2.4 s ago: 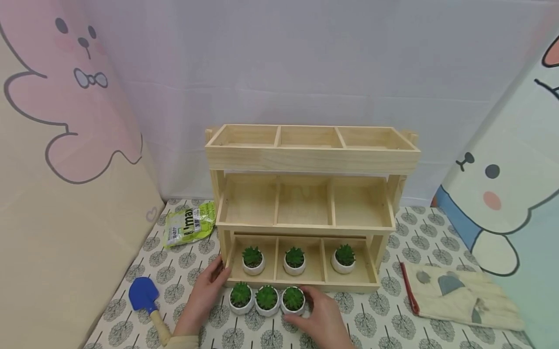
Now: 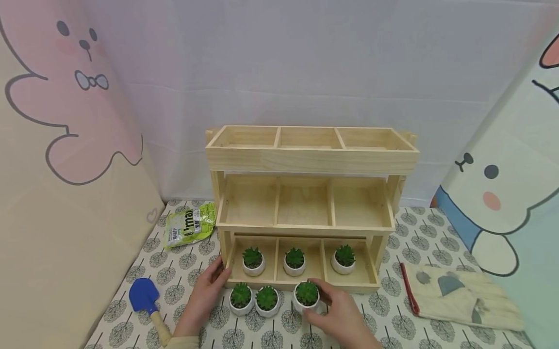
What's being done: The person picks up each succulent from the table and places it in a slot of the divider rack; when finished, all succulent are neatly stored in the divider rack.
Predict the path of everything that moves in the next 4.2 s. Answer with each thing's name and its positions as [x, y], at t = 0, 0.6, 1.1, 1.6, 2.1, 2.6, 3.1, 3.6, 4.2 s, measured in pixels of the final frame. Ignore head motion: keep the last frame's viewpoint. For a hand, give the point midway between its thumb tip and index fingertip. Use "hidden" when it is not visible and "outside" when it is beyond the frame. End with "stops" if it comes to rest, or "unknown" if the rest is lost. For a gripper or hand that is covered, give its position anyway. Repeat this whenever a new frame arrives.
green succulent in white pot: [307, 297] [319, 276] [329, 259] [346, 232] [356, 207] [353, 204] [356, 209] stops
right hand: [303, 296] [316, 277] [327, 259] [344, 233] [355, 208] [352, 208] [356, 207] stops

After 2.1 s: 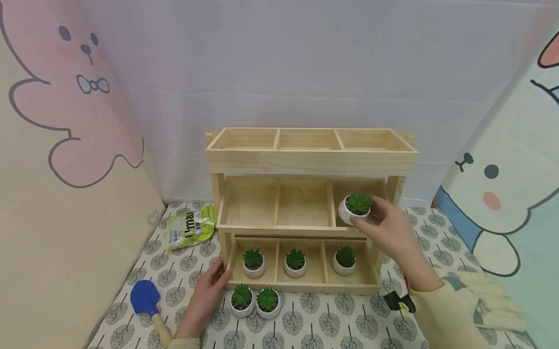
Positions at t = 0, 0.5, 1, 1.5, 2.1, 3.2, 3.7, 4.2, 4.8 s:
right hand: [355, 209] [352, 209] [356, 208] [357, 207] [358, 211] [361, 241] [339, 260] [326, 273] [305, 291]

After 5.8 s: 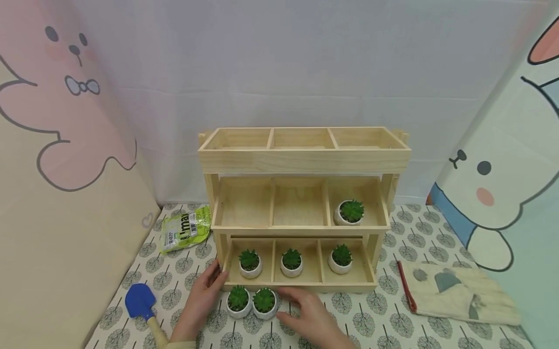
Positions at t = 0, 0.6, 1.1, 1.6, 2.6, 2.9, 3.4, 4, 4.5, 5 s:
green succulent in white pot: [265, 302] [264, 303] [263, 306] [261, 308] [272, 307] [277, 302] [285, 286] [294, 264] [297, 246] [303, 221]
right hand: [273, 301] [265, 300] [259, 306] [254, 309] [265, 305] [271, 300] [280, 284] [291, 263] [295, 245] [298, 222]

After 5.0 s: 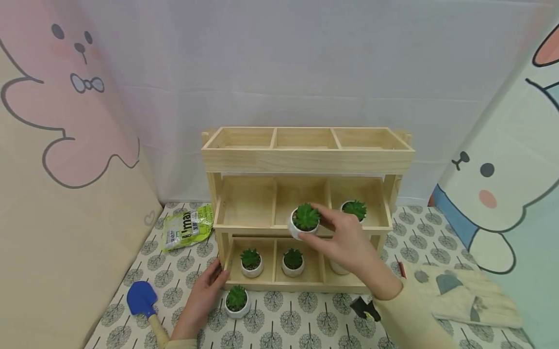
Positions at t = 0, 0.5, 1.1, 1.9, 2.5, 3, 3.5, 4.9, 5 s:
green succulent in white pot: [305, 221] [304, 204] [297, 204] [296, 206] [295, 210] stops
right hand: [300, 222] [300, 206] [293, 207] [293, 205] [296, 207] [301, 210] [306, 223] [262, 288] [259, 292]

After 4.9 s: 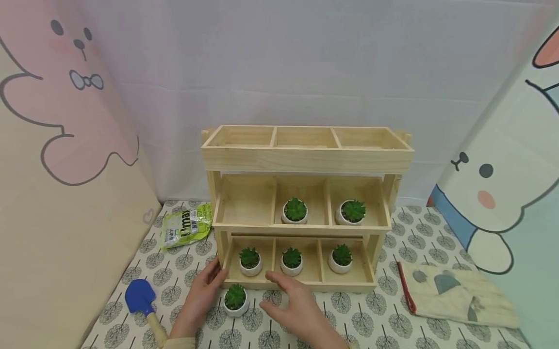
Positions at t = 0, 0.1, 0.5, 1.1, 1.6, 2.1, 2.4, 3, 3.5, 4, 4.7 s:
green succulent in white pot: [236, 300] [236, 300] [236, 300] [234, 301] [230, 304] [231, 304] [233, 306] [241, 306] [244, 294] [245, 274] [239, 240]
right hand: [261, 287] [258, 291] [250, 298] [235, 301] [226, 305] [226, 305] [229, 306] [236, 307] [240, 293] [240, 275] [236, 242]

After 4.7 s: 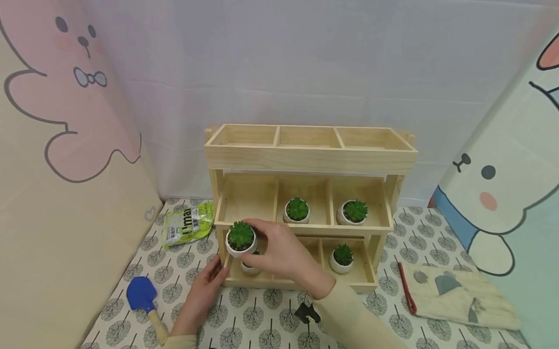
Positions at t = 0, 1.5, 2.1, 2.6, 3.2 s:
green succulent in white pot: [241, 238] [239, 201] [242, 202] [242, 205] [241, 209]
right hand: [238, 240] [239, 205] [242, 203] [244, 205] [247, 208]

